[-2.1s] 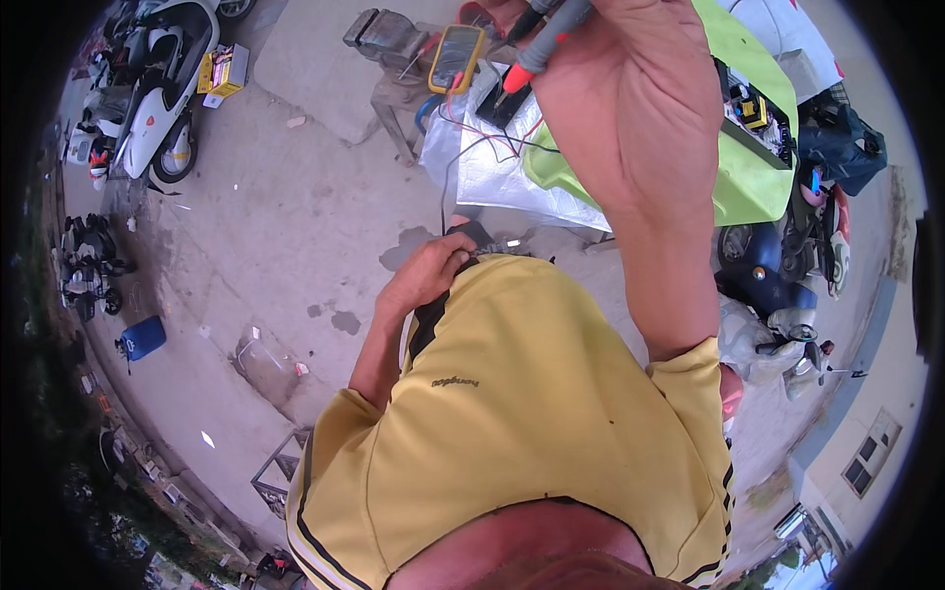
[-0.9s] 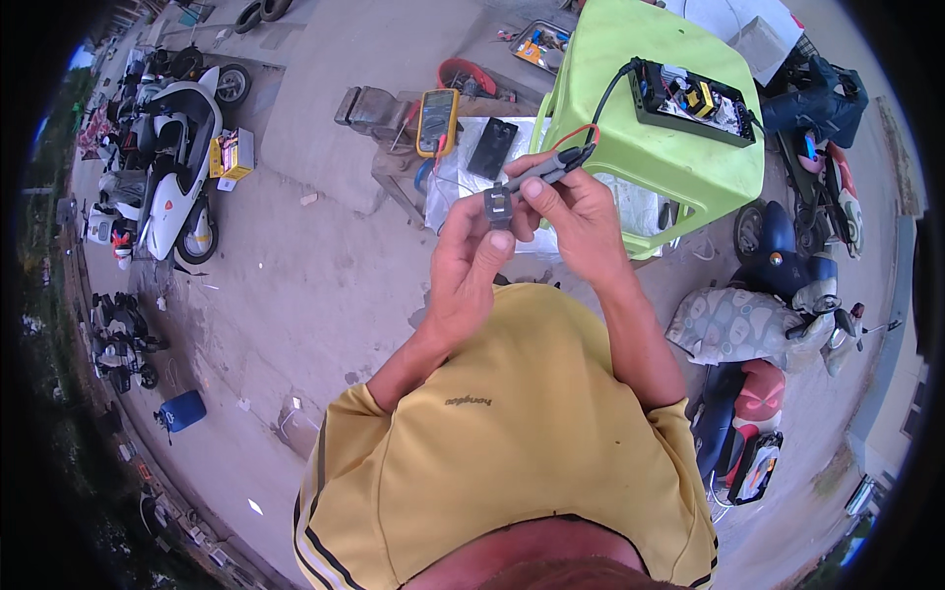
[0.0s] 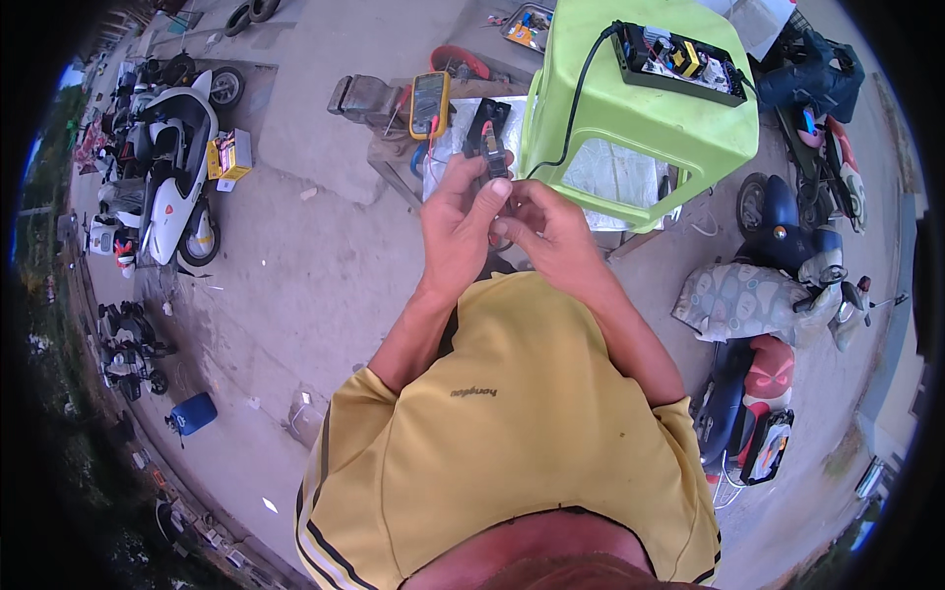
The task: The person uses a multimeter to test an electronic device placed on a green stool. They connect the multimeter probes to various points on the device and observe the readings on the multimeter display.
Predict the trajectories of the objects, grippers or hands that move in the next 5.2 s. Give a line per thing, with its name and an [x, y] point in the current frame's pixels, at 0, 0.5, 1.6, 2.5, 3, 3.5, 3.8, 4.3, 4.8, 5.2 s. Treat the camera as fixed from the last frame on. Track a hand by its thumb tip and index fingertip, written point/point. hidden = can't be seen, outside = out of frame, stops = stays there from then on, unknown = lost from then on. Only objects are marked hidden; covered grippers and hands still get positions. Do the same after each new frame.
black power plug with cord: [496, 167] [587, 126] [535, 165] [562, 176] [546, 180] [536, 170] [531, 165] [523, 153] [576, 158] [566, 161]
red-tipped multimeter probe: [490, 146] [486, 222] [475, 165] [493, 161] [493, 160] [487, 145] [478, 144] [472, 143] [504, 158] [556, 216]
black-tipped multimeter probe: [484, 152] [470, 225] [464, 217] [489, 178] [488, 185] [484, 195] [486, 189] [490, 190] [505, 176] [535, 191]
left hand: [501, 182]/[502, 161] [475, 243]/[489, 235] [440, 166]/[467, 152] [533, 172]/[527, 148] [534, 172]/[531, 153] [517, 150]/[523, 149] [507, 144]/[521, 145] [492, 136]/[514, 136] [525, 154]/[531, 150] [570, 196]/[566, 203]
right hand: [502, 218]/[502, 202] [597, 185]/[590, 173] [557, 205]/[545, 200] [570, 191]/[560, 181] [553, 191]/[537, 186] [548, 197]/[537, 206] [543, 200]/[536, 197] [555, 198]/[545, 189] [583, 182]/[568, 178] [571, 185]/[554, 169]

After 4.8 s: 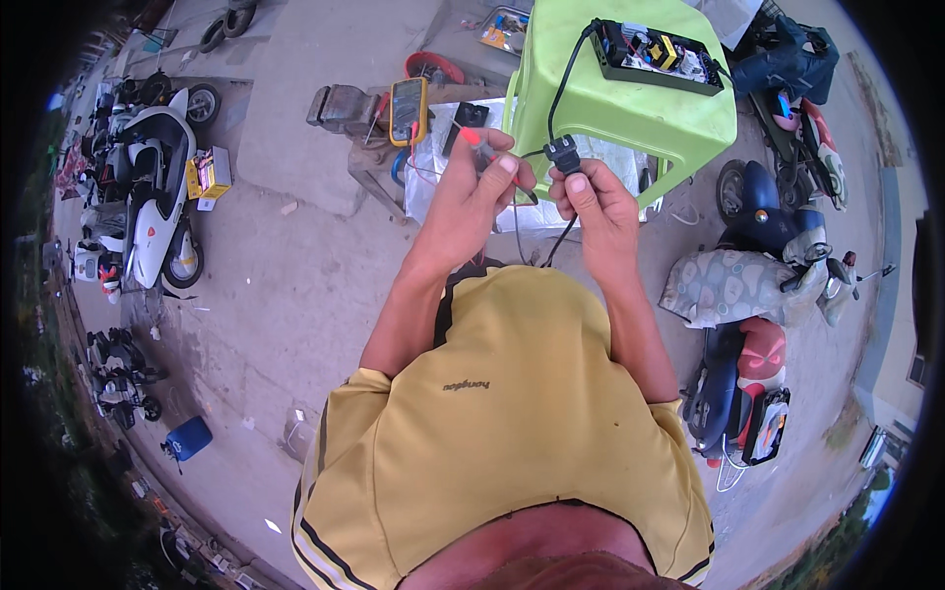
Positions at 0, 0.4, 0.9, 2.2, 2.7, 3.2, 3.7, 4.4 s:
black power plug with cord: [563, 153] [552, 157] [557, 168] [393, 196] [381, 206] [431, 198] [433, 199] [445, 208]
red-tipped multimeter probe: [492, 156] [545, 211] [561, 181] [607, 144] [663, 173] [499, 217] [494, 223] [502, 223]
black-tipped multimeter probe: [493, 174] [523, 188] [484, 180] [334, 208] [335, 218] [381, 198] [386, 198] [410, 200]
left hand: [513, 151]/[517, 148] [558, 191]/[554, 199] [511, 174]/[506, 159] [356, 178]/[365, 171] [360, 192]/[362, 184] [416, 179]/[423, 172] [415, 181]/[422, 174] [441, 196]/[445, 184]
right hand: [571, 176]/[555, 173] [559, 180]/[541, 165] [563, 192]/[561, 168] [625, 147]/[615, 114] [662, 152]/[634, 117] [474, 197]/[472, 179] [453, 202]/[457, 186] [474, 211]/[486, 204]

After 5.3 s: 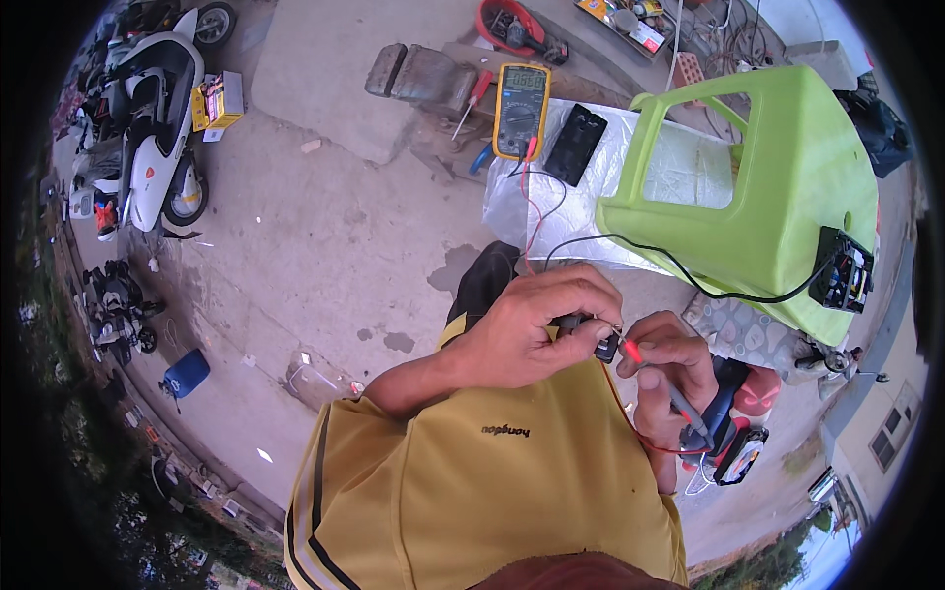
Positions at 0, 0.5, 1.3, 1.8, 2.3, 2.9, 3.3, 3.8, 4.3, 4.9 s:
black power plug with cord: [605, 347] [588, 316] [570, 269] [511, 199] [520, 183] stops
red-tipped multimeter probe: [667, 388] [661, 336] [634, 267] [584, 172] [539, 144] stops
black-tipped multimeter probe: [569, 322] [553, 294] [541, 259] [478, 198] [496, 204] [501, 201] stops
left hand: [601, 328]/[611, 319] [579, 303]/[590, 289] [564, 265]/[574, 248] [497, 187]/[503, 184] [507, 167]/[515, 171] stops
right hand: [638, 371]/[646, 349] [627, 329]/[632, 309] [597, 271]/[606, 253] [553, 158]/[552, 142] [539, 134]/[523, 118] [528, 135]/[524, 123] stops

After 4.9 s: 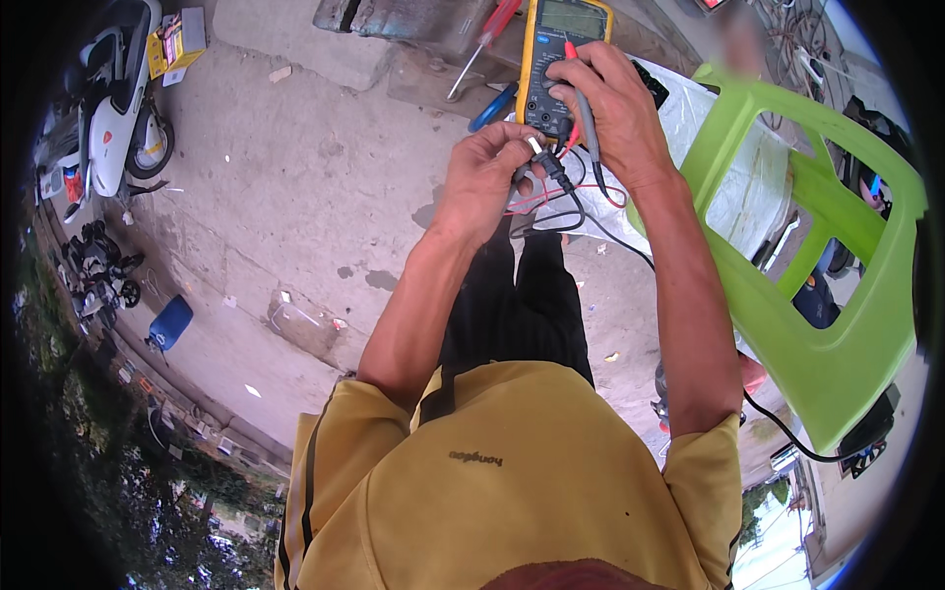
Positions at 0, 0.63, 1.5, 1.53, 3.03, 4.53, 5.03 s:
black power plug with cord: [551, 165] [552, 165] [568, 287] [570, 291] [665, 455] [685, 497] [733, 510]
red-tipped multimeter probe: [585, 112] [575, 111] [643, 315] [647, 323] [714, 480] [720, 528] [806, 534]
black-tipped multimeter probe: [517, 180] [520, 178] [528, 292] [531, 296] [626, 433] [659, 486] [722, 514]
left hand: [530, 138]/[541, 142] [531, 141]/[541, 141] [550, 247]/[564, 246] [552, 253]/[567, 252] [671, 430]/[683, 434] [691, 477]/[706, 482] [740, 497]/[753, 503]
right hand: [563, 95]/[559, 74] [553, 83]/[565, 74] [599, 285]/[600, 265] [601, 291]/[603, 271] [690, 463]/[706, 447] [706, 515]/[732, 501] [814, 522]/[828, 504]

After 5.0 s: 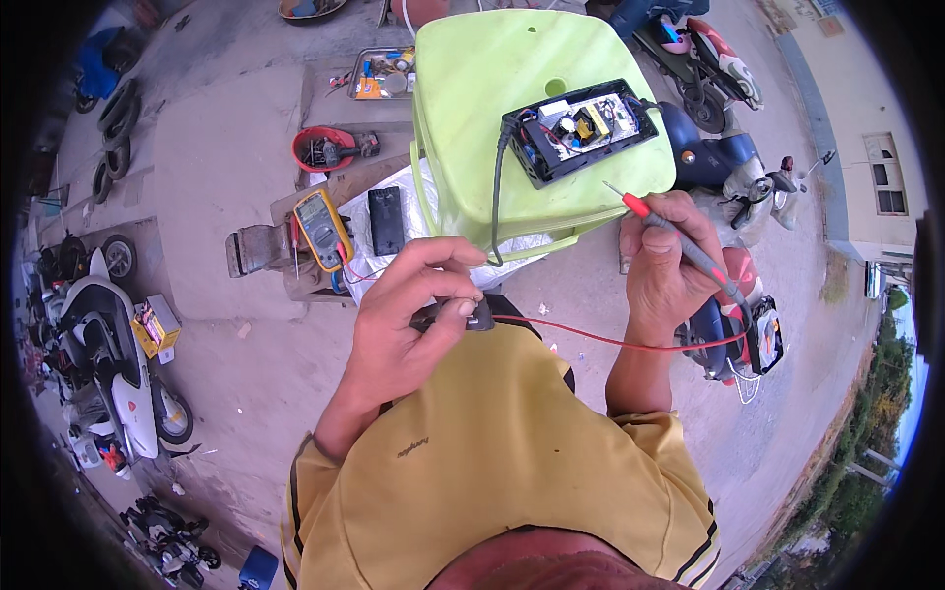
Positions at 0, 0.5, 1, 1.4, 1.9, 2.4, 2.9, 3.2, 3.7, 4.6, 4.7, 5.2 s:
black power plug with cord: [477, 314] [510, 256] [520, 245] [518, 246] [515, 243] [535, 234] [537, 229] [495, 242] [485, 254] [487, 271] [491, 271] [485, 230]
red-tipped multimeter probe: [682, 240] [683, 179] [613, 186] [604, 173] [599, 173] [620, 161] [627, 158] [619, 218] [528, 255] [526, 269] [563, 266] [622, 198]
black-tipped multimeter probe: [427, 316] [457, 248] [467, 243] [467, 240] [466, 238] [492, 234] [499, 229] [444, 263] [431, 268] [425, 293] [429, 289] [425, 223]
left hand: [463, 302]/[469, 292] [493, 237]/[503, 230] [508, 223]/[508, 217] [508, 224]/[509, 218] [503, 226]/[504, 216] [522, 219]/[529, 213] [526, 217]/[527, 210] [483, 228]/[487, 216] [459, 244]/[466, 228] [465, 272]/[463, 263] [468, 272]/[466, 262] [468, 223]/[465, 213]
right hand: [640, 225]/[649, 199] [658, 164]/[648, 149] [577, 170]/[582, 156] [568, 159]/[576, 145] [561, 158]/[572, 146] [590, 145]/[586, 138] [597, 141]/[593, 135] [584, 230]/[584, 184] [488, 276]/[493, 233] [496, 295]/[498, 241] [517, 290]/[527, 216] [585, 184]/[593, 155]

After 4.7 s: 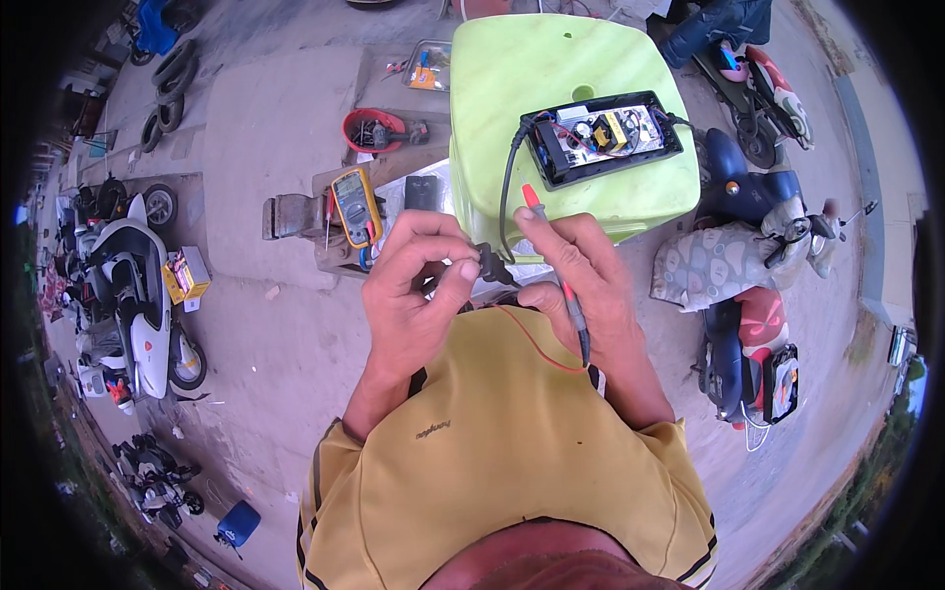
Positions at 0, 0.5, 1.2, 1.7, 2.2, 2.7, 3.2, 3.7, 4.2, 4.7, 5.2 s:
black power plug with cord: [492, 265] [493, 225] [510, 231] [511, 229] [514, 221] [519, 217] [519, 217] [520, 217] [522, 216] [520, 213] [535, 210]
red-tipped multimeter probe: [561, 270] [631, 210] [595, 205] [590, 202] [657, 149] [613, 67] [607, 73] [610, 77] [612, 81] [598, 81] [622, 85]
black-tipped multimeter probe: [430, 273] [435, 211] [458, 220] [469, 220] [473, 219] [480, 218] [479, 217] [481, 216] [483, 216] [481, 214] [509, 215]
left hand: [471, 263]/[468, 252] [477, 216]/[475, 206] [496, 227]/[497, 215] [500, 232]/[502, 214] [503, 225]/[505, 208] [508, 220]/[507, 207] [510, 221]/[513, 206] [508, 218]/[507, 206] [512, 221]/[514, 206] [511, 215]/[509, 204] [524, 217]/[519, 209]
right hand: [515, 288]/[530, 215] [596, 192]/[606, 164] [565, 192]/[579, 154] [566, 191]/[574, 152] [625, 133]/[646, 146] [576, 61]/[587, 82] [567, 69]/[582, 91] [571, 73]/[586, 88] [571, 80]/[582, 90] [556, 99]/[562, 100] [593, 91]/[595, 101]

